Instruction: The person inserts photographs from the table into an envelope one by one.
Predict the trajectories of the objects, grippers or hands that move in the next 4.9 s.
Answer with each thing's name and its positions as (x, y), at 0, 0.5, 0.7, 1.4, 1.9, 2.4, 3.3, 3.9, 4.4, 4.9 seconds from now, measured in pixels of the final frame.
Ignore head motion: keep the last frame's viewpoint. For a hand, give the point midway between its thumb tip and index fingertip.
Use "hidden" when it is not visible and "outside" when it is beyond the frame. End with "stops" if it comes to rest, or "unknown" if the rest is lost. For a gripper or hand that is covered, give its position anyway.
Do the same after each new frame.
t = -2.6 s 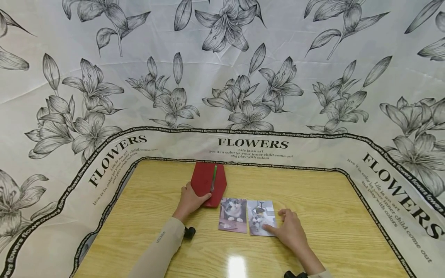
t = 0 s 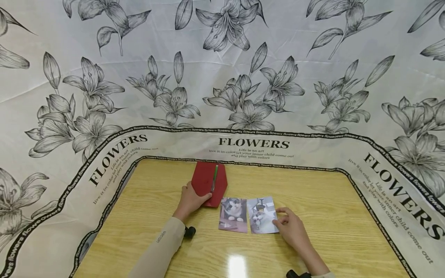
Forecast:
pale grey cat photograph: (263, 215) (263, 203) (261, 199) (249, 189) (238, 184) (231, 179) (224, 177) (223, 177) (221, 178) (219, 179)
right hand: (281, 215) (281, 203) (278, 200) (265, 190) (256, 184) (248, 180) (241, 178) (238, 180) (234, 181) (233, 181)

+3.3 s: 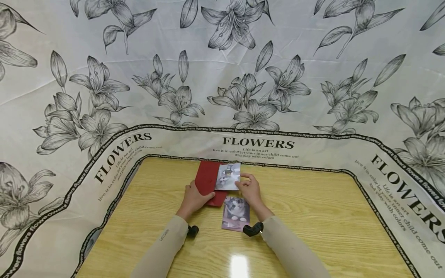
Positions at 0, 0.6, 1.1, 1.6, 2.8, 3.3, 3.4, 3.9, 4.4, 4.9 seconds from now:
pale grey cat photograph: (228, 177) (226, 177) (224, 177) (223, 179) (220, 177) stops
right hand: (245, 178) (241, 179) (238, 181) (236, 180) (229, 179) (227, 179) (227, 179) (225, 179) (228, 180) (236, 187)

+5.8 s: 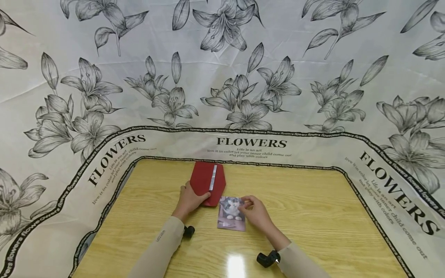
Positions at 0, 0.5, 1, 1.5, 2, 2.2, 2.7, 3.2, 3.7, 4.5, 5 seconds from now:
purple-pink cat photograph: (232, 213) (232, 213) (232, 213) (232, 213) (232, 214) (232, 214) (230, 215) (230, 217) (233, 216) (242, 194) (238, 186)
right hand: (247, 203) (249, 212) (249, 217) (248, 218) (247, 219) (247, 220) (246, 220) (247, 218) (251, 213) (261, 194) (257, 187)

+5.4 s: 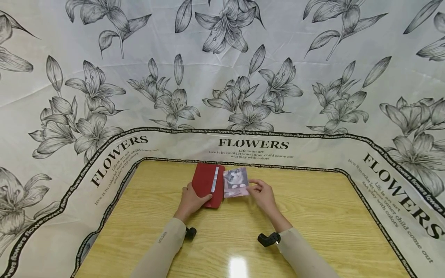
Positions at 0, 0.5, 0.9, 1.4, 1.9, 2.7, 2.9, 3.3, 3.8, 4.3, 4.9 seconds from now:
purple-pink cat photograph: (236, 182) (231, 178) (228, 178) (225, 178) (223, 178) (219, 179) (218, 179) (217, 179) stops
right hand: (254, 184) (248, 180) (245, 179) (242, 179) (238, 181) (231, 182) (230, 181) (227, 181) (225, 182) stops

